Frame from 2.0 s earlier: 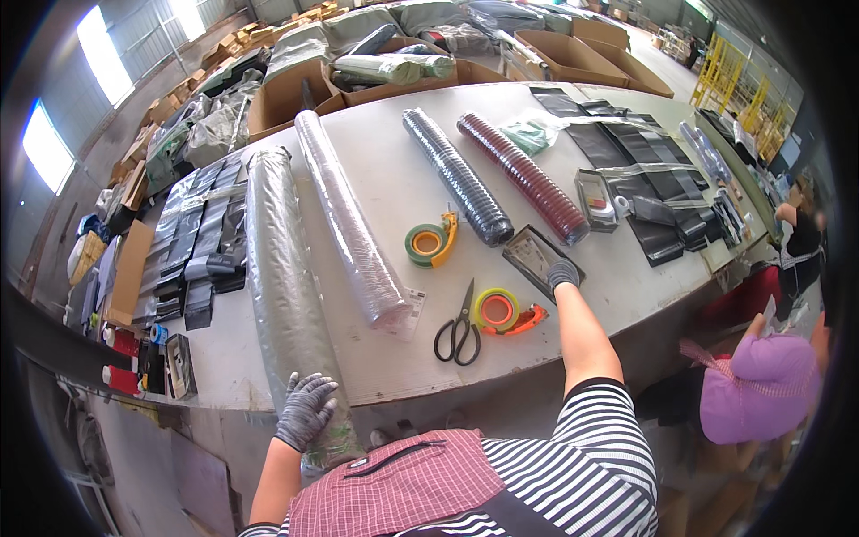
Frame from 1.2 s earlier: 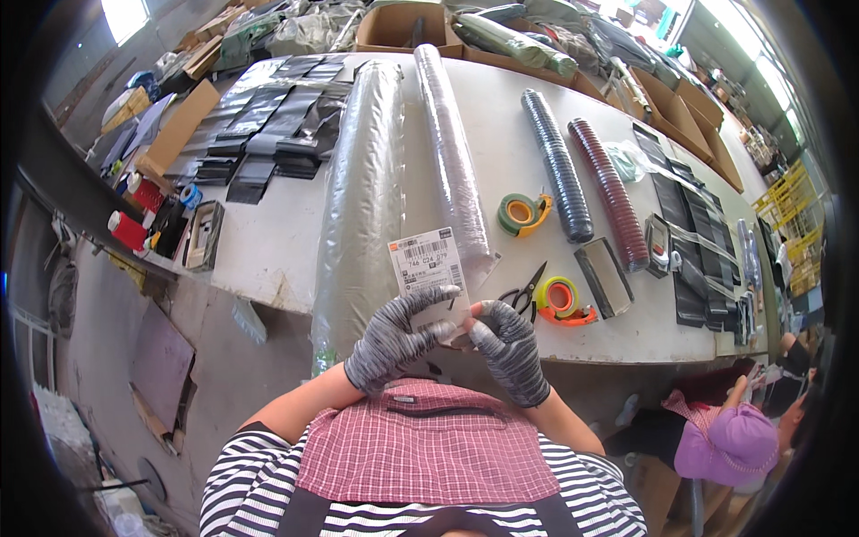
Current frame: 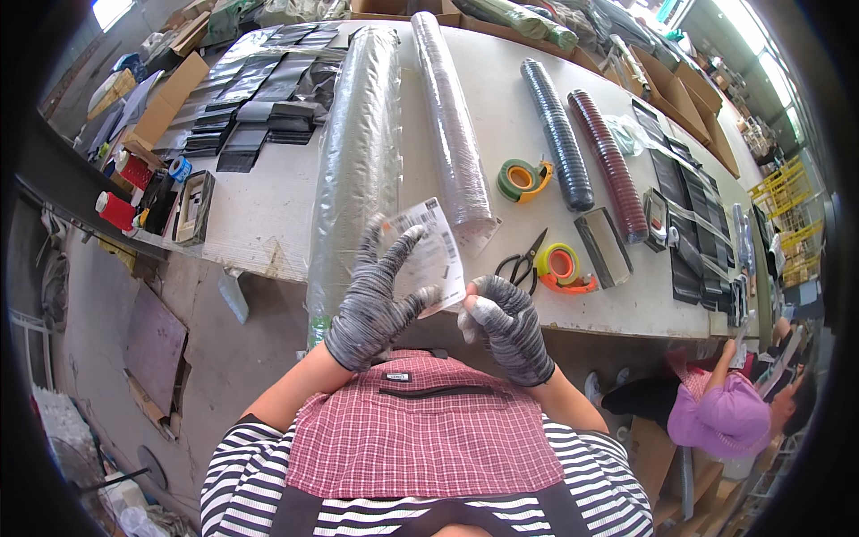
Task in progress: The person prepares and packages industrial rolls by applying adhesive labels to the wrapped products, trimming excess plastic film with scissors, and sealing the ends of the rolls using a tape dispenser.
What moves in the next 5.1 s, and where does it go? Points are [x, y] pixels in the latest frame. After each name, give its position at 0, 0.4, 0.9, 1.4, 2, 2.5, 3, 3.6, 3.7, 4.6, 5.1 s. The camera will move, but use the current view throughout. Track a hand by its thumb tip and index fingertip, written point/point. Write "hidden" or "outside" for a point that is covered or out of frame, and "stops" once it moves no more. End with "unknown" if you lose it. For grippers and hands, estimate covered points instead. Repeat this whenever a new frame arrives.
large roll in gray-green wrapping: [358, 175] [358, 175] [358, 175] [358, 175] [358, 175] [358, 175] [322, 203] [343, 74] [355, 41] [485, 6] [485, 6]
white shipping label: [424, 255] [435, 302] [423, 207] [401, 202] [353, 149] [353, 149] [314, 168] [330, 57] outside hidden hidden
left hand: [425, 281]/[416, 244] [431, 296]/[434, 292] [380, 200]/[385, 204] [359, 177]/[366, 183] [365, 198]/[362, 188] [365, 225]/[351, 190] [222, 355]/[240, 346] [258, 178]/[274, 180] [282, 120]/[298, 123] [387, 122]/[394, 125] [362, 168]/[368, 169]
right hand: [473, 300]/[465, 300] [456, 306]/[454, 301] [492, 277]/[495, 267] [504, 274]/[507, 276] [521, 413]/[529, 414] [436, 293]/[440, 285] [356, 226]/[326, 254] [383, 48]/[351, 53] outside [525, 143]/[524, 143] [509, 192]/[515, 189]

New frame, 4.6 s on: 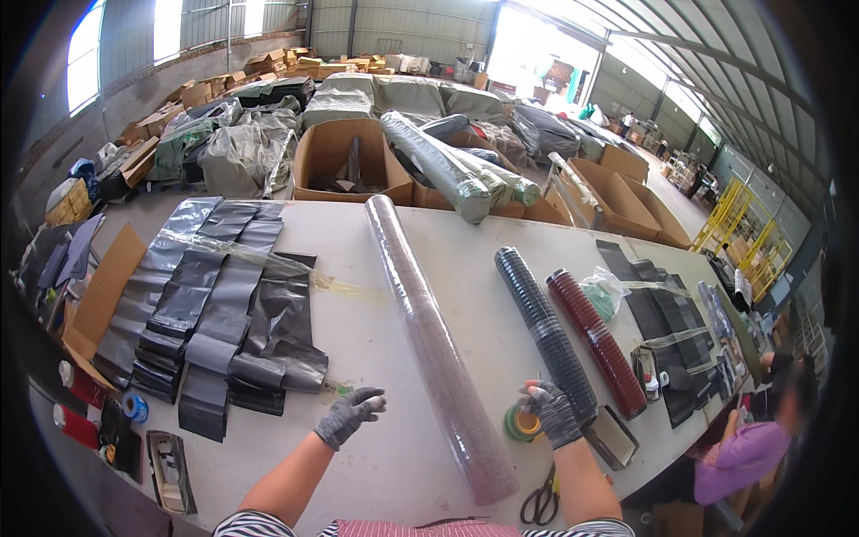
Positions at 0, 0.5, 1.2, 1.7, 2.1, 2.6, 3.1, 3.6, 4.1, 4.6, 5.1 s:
pinkish-brown roll in clear film: [432, 346] [432, 346] [417, 375] [406, 381] [390, 382] [383, 388] [357, 386] [357, 380] [383, 388] stops
white shipping label: hidden hidden [501, 476] [486, 484] [499, 476] [499, 476] [499, 476] [499, 476] [540, 465] [574, 453] [515, 479]
black scissors: [544, 498] [544, 498] [544, 498] [544, 498] [544, 498] [545, 495] [545, 490] [579, 445] [559, 445] [568, 492] [586, 493]
left hand: [379, 401]/[383, 393] [356, 442]/[360, 436] [462, 487]/[469, 462] [458, 488]/[457, 472] [435, 499]/[440, 487] [418, 506]/[425, 487] [398, 502]/[348, 478] [398, 501]/[351, 475] [544, 453]/[559, 426] [578, 441]/[578, 440] [495, 487]/[508, 484]
right hand: [534, 389]/[529, 385] [523, 443]/[526, 434] [477, 508]/[492, 487] [497, 483]/[507, 465] [527, 457]/[537, 443] [534, 505]/[542, 488] [529, 505]/[541, 492] [556, 458]/[569, 444] [535, 459]/[544, 448] [556, 513]/[558, 502] [574, 521]/[580, 506]

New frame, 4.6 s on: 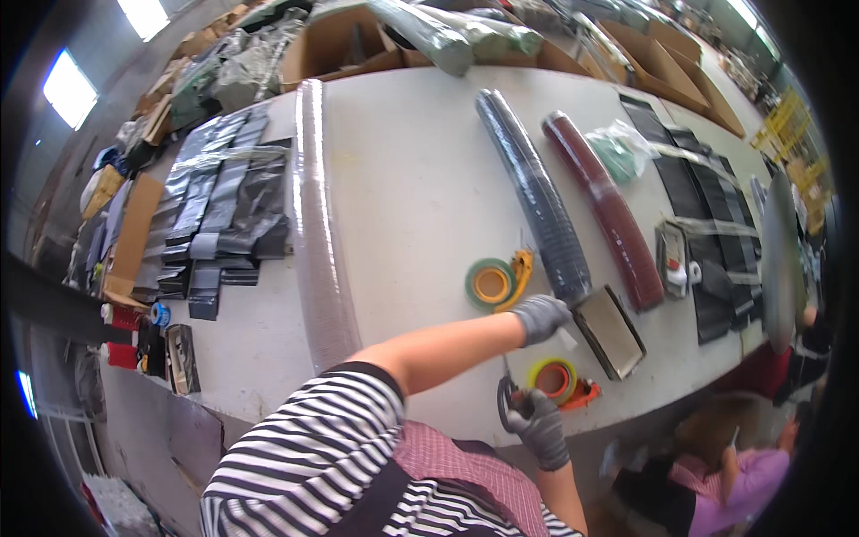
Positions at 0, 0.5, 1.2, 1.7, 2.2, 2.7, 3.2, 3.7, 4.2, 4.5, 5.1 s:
pinkish-brown roll in clear film: [317, 235] [317, 235] [317, 235] [316, 257] [314, 255] [305, 228] stops
white shipping label: [565, 338] [491, 359] [487, 360] [480, 362] [480, 362] [484, 361] [520, 330] [604, 336] hidden hidden hidden
black scissors: [509, 389] [524, 398] [500, 390] [492, 379] [494, 376] [492, 380] [505, 396] [493, 403] [447, 455] outside outside
left hand: [557, 322]/[561, 321] [457, 366]/[474, 365] [446, 355]/[467, 362] [342, 335]/[309, 299] [330, 352]/[302, 320] [479, 355]/[486, 321] [511, 323]/[512, 315] [592, 329]/[594, 296] [440, 435]/[455, 423] [424, 497]/[436, 493] outside
right hand: [511, 414]/[518, 400] [527, 432]/[535, 414] [505, 419]/[507, 405] [501, 407]/[505, 393] [499, 396]/[519, 377] [497, 386]/[513, 374] [491, 409]/[513, 391] [477, 409]/[498, 394] [428, 458]/[439, 452] outside outside

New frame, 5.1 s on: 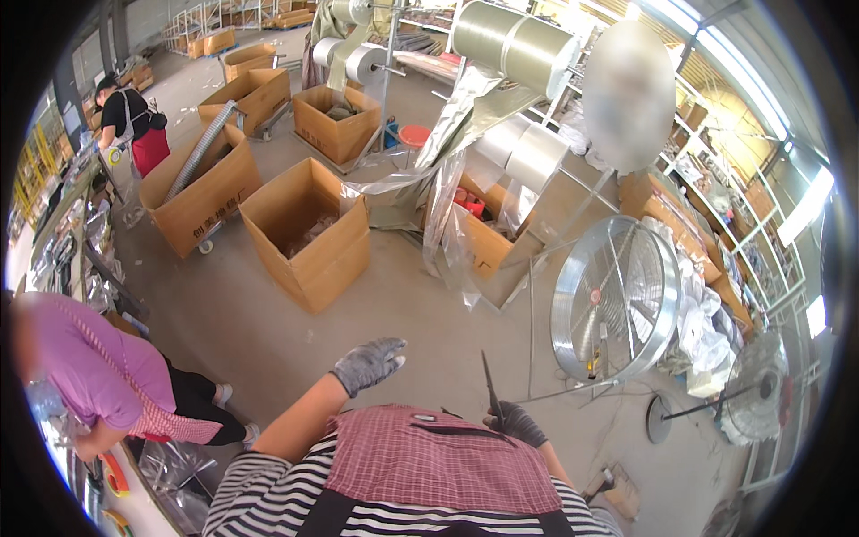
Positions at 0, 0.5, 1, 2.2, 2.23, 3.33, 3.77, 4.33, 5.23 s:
black scissors: [493, 396] [518, 291] [520, 230] [576, 155] [569, 153] [437, 145] [439, 195] [427, 246] [299, 354]
gray-green plastic sleeve: [463, 141] [463, 141] [459, 132] [450, 143] [447, 140] [344, 201] [335, 211] [327, 246] [218, 490]
left hand: [400, 361]/[399, 342] [437, 194]/[432, 185] [462, 146]/[456, 140] [415, 115]/[396, 124] [416, 114]/[396, 124] [413, 204]/[410, 210] [387, 222]/[385, 232] [409, 260]/[403, 264] [273, 534]/[267, 514]
right hand: [483, 420]/[488, 414] [503, 312]/[510, 312] [509, 247]/[514, 250] [569, 156]/[564, 156] [564, 153]/[558, 153] [419, 163]/[429, 155] [451, 208]/[447, 211] [441, 250]/[436, 265] [307, 367]/[316, 362]

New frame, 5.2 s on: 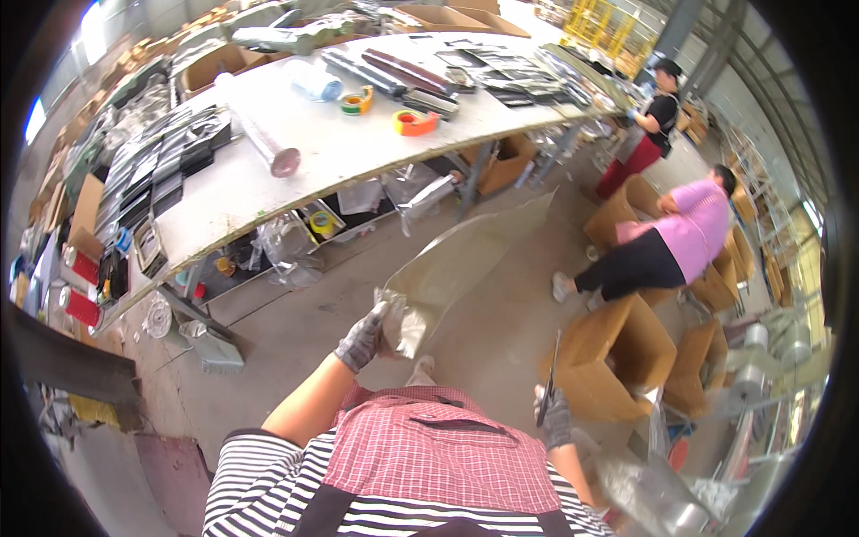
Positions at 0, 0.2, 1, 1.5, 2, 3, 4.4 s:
pinkish-brown roll in clear film: [255, 125] [255, 125] [255, 125] [255, 125] [255, 125] [255, 125] [286, 136]
black scissors: [549, 383] [493, 266] [387, 130] stops
gray-green plastic sleeve: [450, 268] [392, 305] [330, 190] [345, 151] [353, 149] [367, 198] [365, 233]
left hand: [382, 301]/[400, 302] [321, 296]/[343, 295] [330, 189]/[326, 189] [336, 145]/[336, 140] [353, 138]/[351, 127] [307, 166]/[303, 167] [340, 214]/[342, 213]
right hand: [535, 388]/[537, 396] [486, 275]/[498, 278] [338, 185]/[320, 175] [365, 124]/[364, 110] [361, 155]/[374, 157] [379, 185]/[373, 188] [400, 235]/[401, 234]

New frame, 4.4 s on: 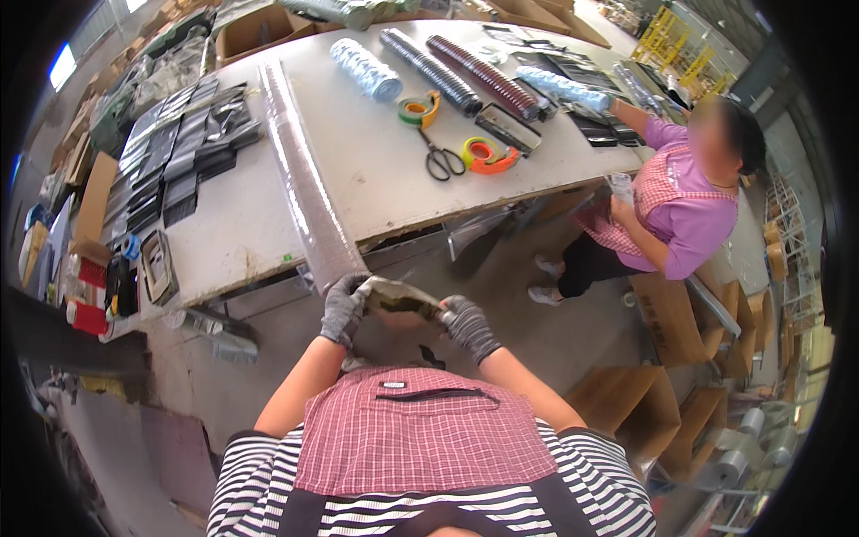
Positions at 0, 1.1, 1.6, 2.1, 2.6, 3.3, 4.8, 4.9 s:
pinkish-brown roll in clear film: [303, 181] [283, 171] [260, 151] [260, 151] [260, 151] [257, 154] [292, 81] [316, 176]
gray-green plastic sleeve: [400, 309] [356, 304] [348, 291] [357, 269] [346, 263] [368, 300] [355, 272] [384, 290]
left hand: [372, 285]/[374, 281] [333, 279]/[332, 275] [325, 286]/[325, 276] [318, 269]/[318, 260] [306, 245]/[305, 242] [343, 279]/[348, 270] [332, 225]/[384, 50] [428, 438]/[475, 125]
right hand: [441, 313]/[442, 309] [360, 258]/[370, 261] [365, 255]/[368, 253] [361, 230]/[363, 229] [354, 227]/[359, 225] [349, 269]/[360, 254] [453, 311]/[438, 297] [465, 307]/[456, 300]

